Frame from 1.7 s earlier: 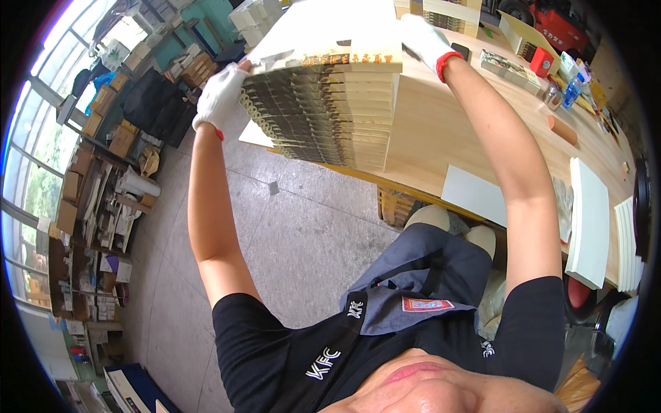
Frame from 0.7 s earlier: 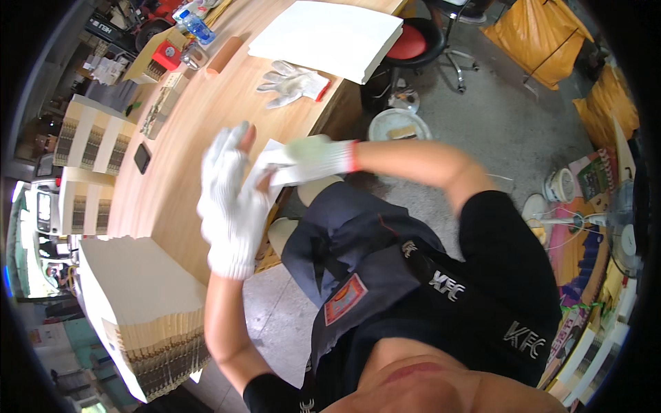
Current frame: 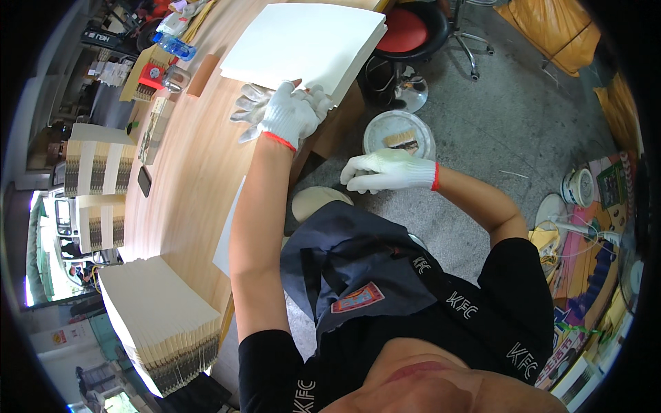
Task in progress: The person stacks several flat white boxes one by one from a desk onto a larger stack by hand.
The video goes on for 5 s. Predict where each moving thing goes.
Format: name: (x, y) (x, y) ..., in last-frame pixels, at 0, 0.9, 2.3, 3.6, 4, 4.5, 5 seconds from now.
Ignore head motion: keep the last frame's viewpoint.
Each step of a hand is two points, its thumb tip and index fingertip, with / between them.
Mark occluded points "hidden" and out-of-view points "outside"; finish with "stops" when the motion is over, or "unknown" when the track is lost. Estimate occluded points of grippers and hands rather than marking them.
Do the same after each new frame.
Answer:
thick white paper pad: (305, 46) (247, 116) (186, 237) stops
printed paper strip with white back: (229, 237) (229, 237) (218, 258) (219, 259) (217, 260) (213, 256) (199, 254)
left hand: (295, 84)/(309, 84) (183, 165)/(188, 153) (241, 260)/(218, 258) (242, 260)/(218, 257) (243, 264)/(217, 259) (246, 260)/(224, 245) (220, 247)/(222, 245)
right hand: (354, 186)/(350, 184) (315, 52)/(308, 57) (270, 194)/(252, 158) (271, 193)/(252, 155) (270, 196)/(251, 156) (264, 191)/(249, 157) (237, 204)/(243, 183)

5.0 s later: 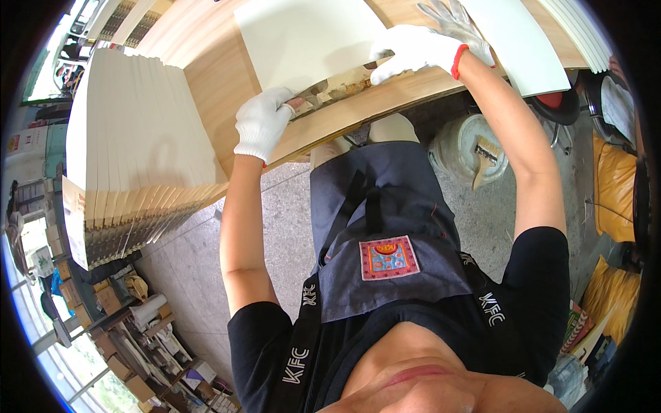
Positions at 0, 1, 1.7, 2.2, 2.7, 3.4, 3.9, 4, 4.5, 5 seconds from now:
thick white paper pad: (310, 41) (310, 41) (310, 41) (310, 41) (310, 41) (310, 41) (305, 29) (302, 35) (119, 123) (76, 154)
printed paper strip with white back: (336, 91) (353, 86) (345, 81) (345, 81) (345, 81) (345, 81) (325, 75) (320, 83) (129, 247) (86, 201)
spare white work glove with red cuff: (456, 25) (456, 25) (374, 85) (280, 122) (410, 69) (445, 22) stops
left hand: (295, 102)/(295, 100) (294, 99)/(349, 72) (310, 91)/(326, 75) (356, 79)/(334, 59) (315, 79)/(331, 66) (282, 111)/(285, 106) (267, 91)/(273, 86) (263, 95)/(268, 91) (90, 253)/(79, 224) (79, 240)/(85, 229)
right hand: (370, 76)/(385, 63) (364, 71)/(375, 59) (401, 84)/(385, 71) (301, 115)/(299, 111) (430, 70)/(423, 59) (415, 67)/(380, 60) (373, 12)/(362, 21) (368, 22)/(354, 27) outside (92, 91)/(118, 84)

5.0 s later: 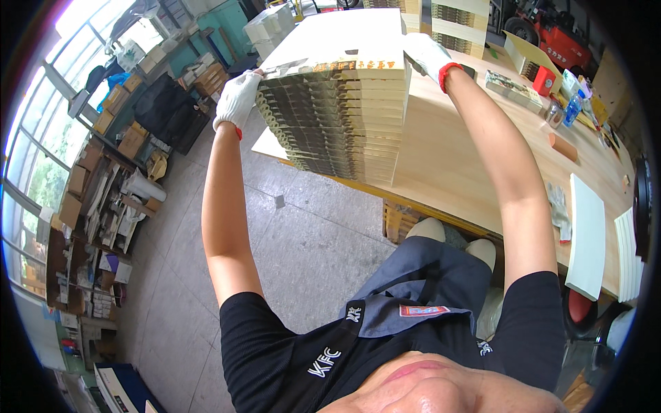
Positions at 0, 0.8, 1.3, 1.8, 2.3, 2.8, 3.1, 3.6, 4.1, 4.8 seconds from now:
printed paper strip with white back: hidden hidden hidden hidden (516, 79) (497, 180) (500, 183) (485, 143) (492, 173) (492, 224)
paper strip with white back: hidden hidden hidden hidden (510, 77) (491, 181) (494, 184) (472, 141) (483, 171) (486, 224)
left hand: (258, 71)/(259, 75) (506, 121)/(501, 105) (481, 77)/(480, 73) (489, 71)/(488, 70) (487, 66)/(489, 65) (457, 167)/(463, 144) (469, 167)/(474, 136) (479, 142)/(484, 146) (475, 167)/(477, 169) (477, 209)/(478, 220)
right hand: (392, 35)/(403, 55) (513, 206)/(515, 203) (517, 231)/(523, 222) (517, 235)/(522, 223) (527, 213)/(532, 203) (516, 194)/(519, 185) (522, 197)/(522, 191) (561, 204)/(552, 177) (525, 203)/(512, 189) (508, 218)/(493, 213)

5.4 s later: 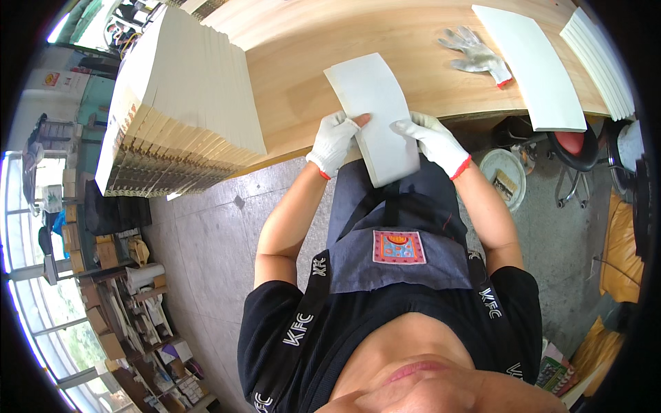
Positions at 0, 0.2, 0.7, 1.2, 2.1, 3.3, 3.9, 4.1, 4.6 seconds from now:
printed paper strip with white back: (374, 119) (384, 122) (380, 116) (388, 114) (392, 102) (397, 111) stops
paper strip with white back: (374, 119) (384, 122) (380, 116) (387, 114) (388, 102) hidden hidden hidden hidden
thick white paper pad: (535, 66) (535, 66) (535, 66) (535, 66) (535, 66) (535, 66) (548, 76) (513, 63) (362, 63)
left hand: (364, 104)/(372, 113) (365, 117)/(375, 124) (364, 109)/(367, 108) (375, 109)/(378, 111) (387, 85)/(380, 80) (516, 88)/(515, 93) (500, 28)/(507, 38) (447, 13)/(463, 18) (306, 87)/(307, 82)
right hand: (401, 118)/(388, 119) (411, 119)/(381, 120) (405, 122)/(388, 118) (410, 103)/(396, 100) (517, 140)/(505, 142) (523, 160)/(511, 159) (584, 115)/(573, 105) (558, 89)/(549, 85) (431, 69)/(434, 73)

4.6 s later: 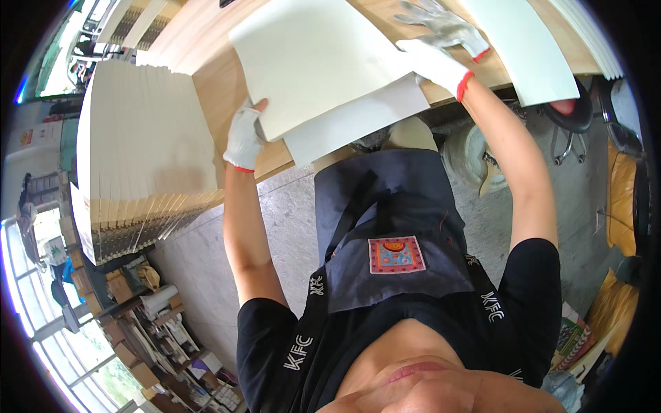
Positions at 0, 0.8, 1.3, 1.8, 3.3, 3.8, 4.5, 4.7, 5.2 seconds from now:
left hand: (261, 99)/(264, 91) (304, 144)/(281, 131) (305, 142)/(281, 127) (303, 142)/(279, 128) (308, 141)/(286, 117) (307, 140)/(283, 117) (305, 146)/(287, 136) (302, 144)/(278, 127) (325, 144)/(319, 122)
right hand: (397, 52)/(402, 55) (402, 101)/(417, 56) (404, 100)/(416, 55) (401, 100)/(416, 53) (401, 98)/(415, 52) (406, 99)/(415, 52) (408, 98)/(418, 53) (407, 98)/(418, 52) (392, 85)/(394, 54)

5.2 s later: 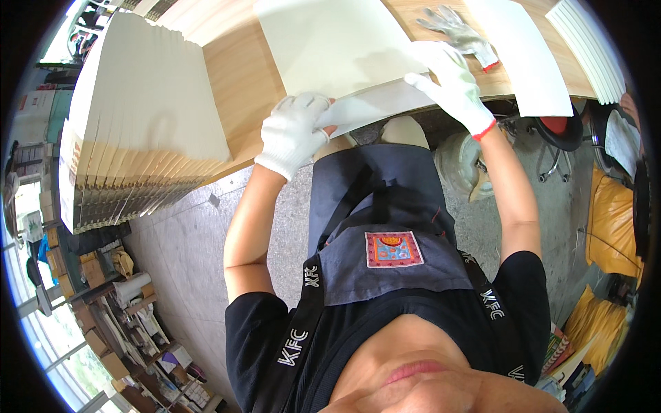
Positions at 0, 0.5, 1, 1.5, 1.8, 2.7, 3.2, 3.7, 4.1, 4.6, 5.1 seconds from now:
spare white work glove with red cuff: (460, 35) (460, 35) (460, 35) (460, 35) (460, 35) (396, 83) (337, 105) (347, 97) (461, 45) (473, 43) (473, 43)
printed paper strip with white back: (374, 105) (368, 95) (358, 84) (356, 84) (349, 84) (352, 84) (352, 84) (352, 84) (352, 84) (352, 84) (357, 73)
thick white paper pad: (336, 46) (336, 46) (336, 46) (336, 46) (336, 46) (336, 46) (336, 46) (336, 46) (336, 46) (336, 46) (332, 25)
left hand: (334, 129)/(332, 106) (323, 114)/(321, 110) (325, 95)/(314, 91) (318, 97)/(301, 95) (323, 90)/(338, 63) (327, 83)/(372, 72) (339, 77)/(385, 70) (323, 81)/(362, 67) (326, 81)/(374, 69) (316, 130)/(326, 118) (307, 91)/(311, 85)
right hand: (407, 80)/(410, 52) (389, 76)/(396, 69) (392, 71)/(396, 66) (388, 69)/(394, 64) (386, 68)/(393, 63) (421, 88)/(403, 73) (353, 103)/(347, 98) (369, 99)/(360, 91) (466, 55)/(459, 36) (418, 60)/(406, 35) (413, 33)/(408, 18)

